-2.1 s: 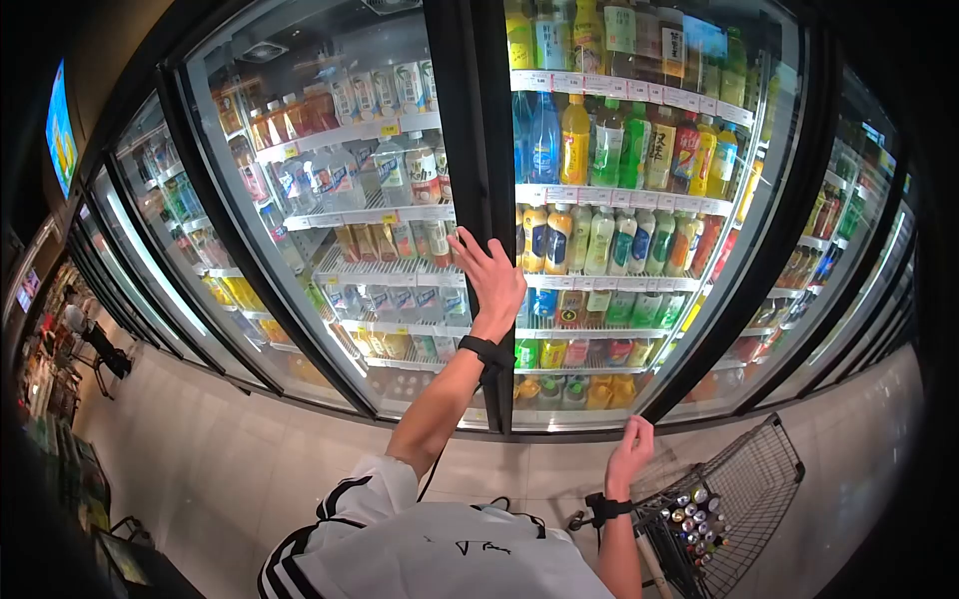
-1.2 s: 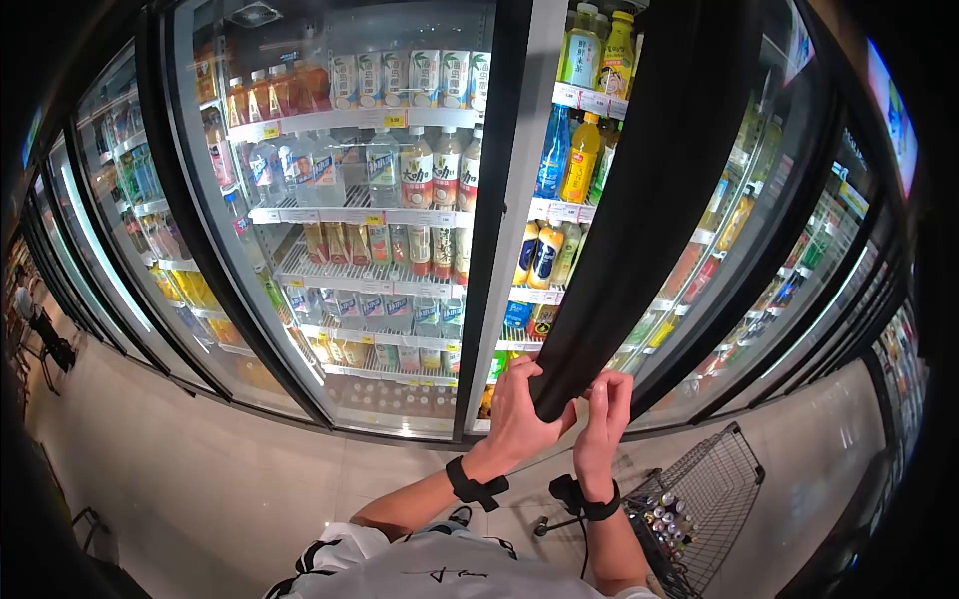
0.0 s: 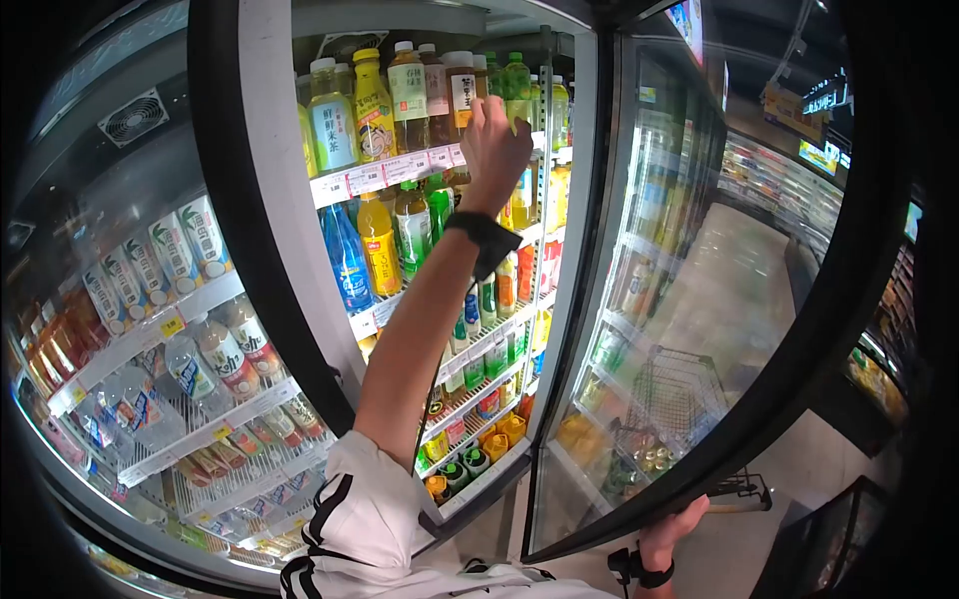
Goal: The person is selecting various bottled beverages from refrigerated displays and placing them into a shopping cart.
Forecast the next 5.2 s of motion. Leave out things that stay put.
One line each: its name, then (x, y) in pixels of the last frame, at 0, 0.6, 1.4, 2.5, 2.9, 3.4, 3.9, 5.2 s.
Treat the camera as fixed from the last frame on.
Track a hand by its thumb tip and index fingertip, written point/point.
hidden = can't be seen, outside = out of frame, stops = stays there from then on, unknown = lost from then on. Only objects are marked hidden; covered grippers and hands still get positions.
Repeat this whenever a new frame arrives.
black-framed glass refrigerator door: (712, 299) (730, 289) (704, 308) (653, 285) (542, 313) (470, 328) (443, 312) (443, 312)
amber tea bottle with white label and frosted cap: (463, 94) (476, 92) (496, 90) (488, 586) outside (455, 564) (530, 523) (713, 455)
left hand: (520, 124)/(508, 114) (478, 60)/(474, 46) (515, 76)/(494, 52) outside outside (440, 583)/(450, 515) (496, 452)/(577, 469) (750, 415)/(749, 416)
right hand: (697, 485)/(679, 476) (701, 478)/(698, 474) (684, 480)/(698, 462) (700, 504)/(664, 492) (525, 498)/(526, 502) (390, 435)/(399, 424) (612, 479)/(586, 438) (748, 482)/(720, 467)

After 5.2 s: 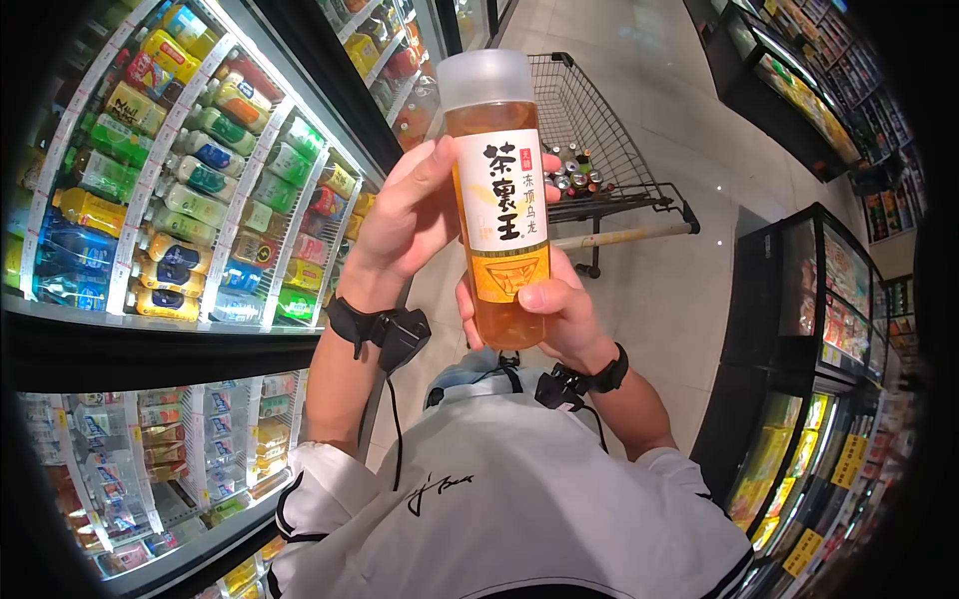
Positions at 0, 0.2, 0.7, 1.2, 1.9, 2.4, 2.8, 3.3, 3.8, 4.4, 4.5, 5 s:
amber tea bottle with white label and frosted cap: (501, 202) (463, 176) (371, 154) (363, 118) (444, 74) (662, 10) (709, 16) (700, 12) (651, 21) (572, 54) (556, 63) (529, 84)
left hand: (448, 130)/(521, 118) (427, 161)/(495, 119) (336, 146)/(394, 103) (363, 111)/(361, 63) (427, 53)/(459, 26) (692, 14)/outside outside outside (683, 36)/(653, 25) (590, 96)/(556, 69) (575, 103)/(542, 77) (553, 127)/(519, 101)
right hand: (527, 288)/(465, 247) (493, 252)/(436, 218) (368, 233)/(360, 192) (345, 198)/(388, 142) (456, 137)/(421, 109) (681, 51)/(633, 21) (723, 57)/(669, 26) (738, 57)/(686, 34) (682, 59)/(654, 33) (585, 33)/(562, 7) (568, 46)/(542, 25) (514, 64)/(515, 40)

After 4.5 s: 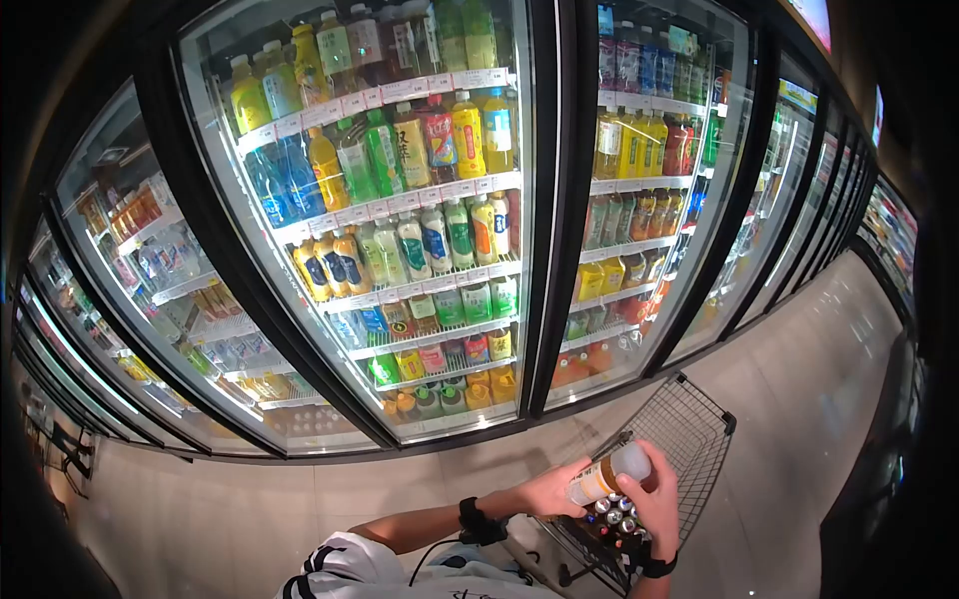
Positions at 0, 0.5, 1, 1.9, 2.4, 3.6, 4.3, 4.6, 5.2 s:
amber tea bottle with white label and frosted cap: (608, 475) (605, 489) (593, 507) (615, 500) (671, 485) (618, 441) (612, 449) (628, 441) (631, 450)
wire shopping cart: (659, 479) (659, 479) (659, 479) (659, 479) (646, 484) (649, 453) (651, 454) (656, 475) (607, 516)
left hand: (586, 509)/(596, 470) (554, 506)/(571, 464) (512, 495)/(561, 503) (555, 511)/(569, 480) (527, 525)/(518, 522) (538, 502)/(536, 499) (541, 507)/(538, 502) (544, 511)/(537, 506) (537, 534)/(531, 522)
right hand: (619, 479)/(636, 440) (570, 455)/(602, 435) (566, 457)/(581, 421) (607, 483)/(628, 464) (695, 477)/(714, 471) (625, 430)/(637, 420) (612, 443)/(629, 424) (625, 453)/(642, 432) (542, 564)/(562, 549)

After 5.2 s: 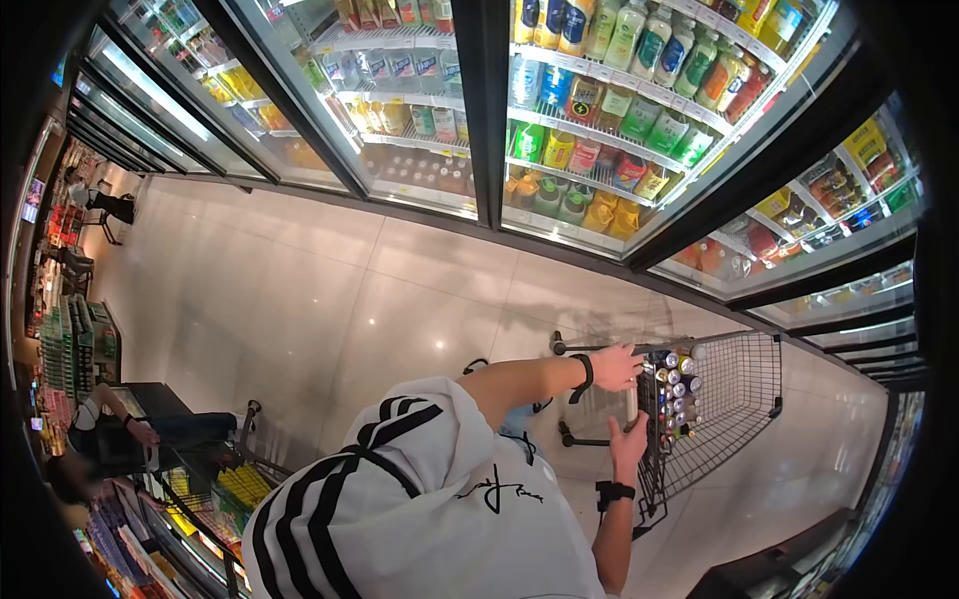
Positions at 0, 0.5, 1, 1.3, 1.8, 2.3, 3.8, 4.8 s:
wire shopping cart: (697, 401) (683, 401) (700, 393) (726, 398) (749, 397) (765, 371) (821, 416) (843, 382)
left hand: (629, 382)/(628, 366) (588, 393)/(612, 385) (593, 382)/(597, 374) (613, 370)/(618, 364) (642, 356)/(650, 351) (684, 335)/(691, 329) (786, 372)/(792, 368) (815, 357)/(817, 355)
right hand: (613, 417)/(636, 411) (600, 468)/(612, 468) (599, 467)/(604, 475) (615, 459)/(625, 468) (648, 445)/(655, 455) (676, 418)/(674, 425) (782, 430)/(785, 432) (808, 409)/(810, 414)

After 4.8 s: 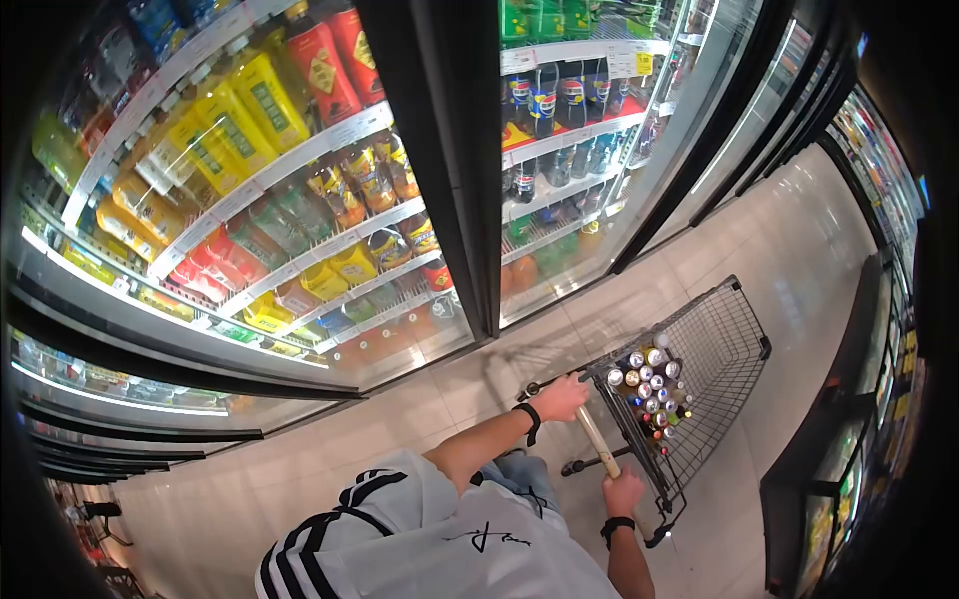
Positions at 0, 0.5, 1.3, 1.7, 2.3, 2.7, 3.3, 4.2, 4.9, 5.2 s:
wire shopping cart: (674, 386) (710, 338) (761, 295) (773, 265) (787, 225) (796, 216) (814, 201) (814, 172) (824, 168) (831, 168)
left hand: (570, 403)/(574, 394) (609, 360)/(616, 349) (674, 293)/(678, 285) (699, 270)/(706, 259) (737, 228)/(740, 221) (755, 225)/(758, 215) (778, 209)/(780, 201) (788, 177)/(789, 171) (804, 174)/(804, 167) (811, 168)/(811, 163)
right hand: (609, 469)/(620, 471) (648, 426)/(656, 429) (721, 343)/(722, 352) (746, 309)/(743, 318) (771, 272)/(770, 279) (789, 258)/(788, 264) (810, 237)/(810, 242) (815, 204)/(814, 208) (826, 197)/(826, 201) (829, 193)/(829, 197)

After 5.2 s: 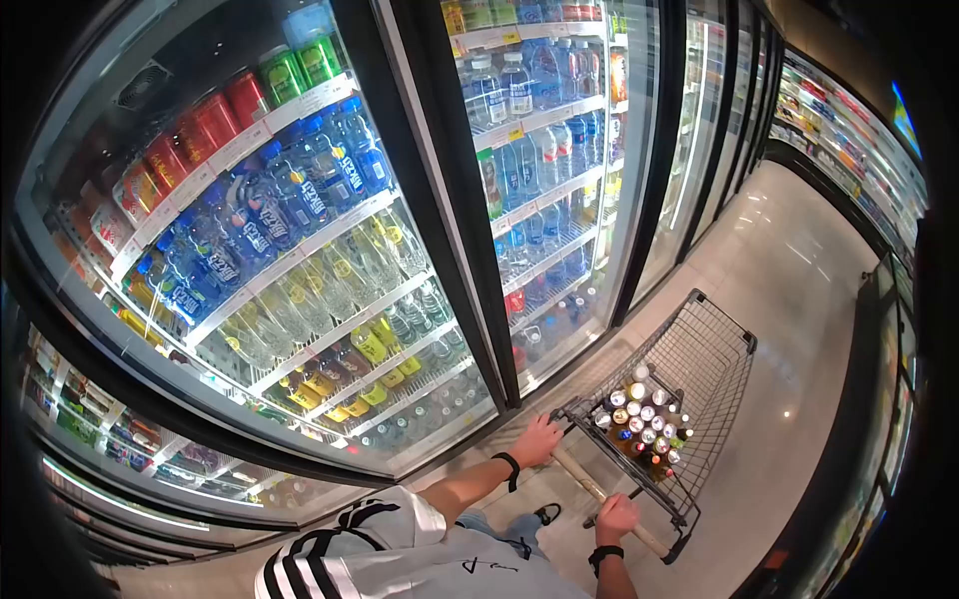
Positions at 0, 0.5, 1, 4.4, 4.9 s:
wire shopping cart: (667, 404) (710, 354) (733, 310) hidden hidden
left hand: (548, 449)/(556, 433) (619, 396)/(614, 387) (658, 347)/(655, 337) unknown
right hand: (617, 493)/(616, 500) (685, 432)/(684, 442) (720, 376)/(720, 385) unknown

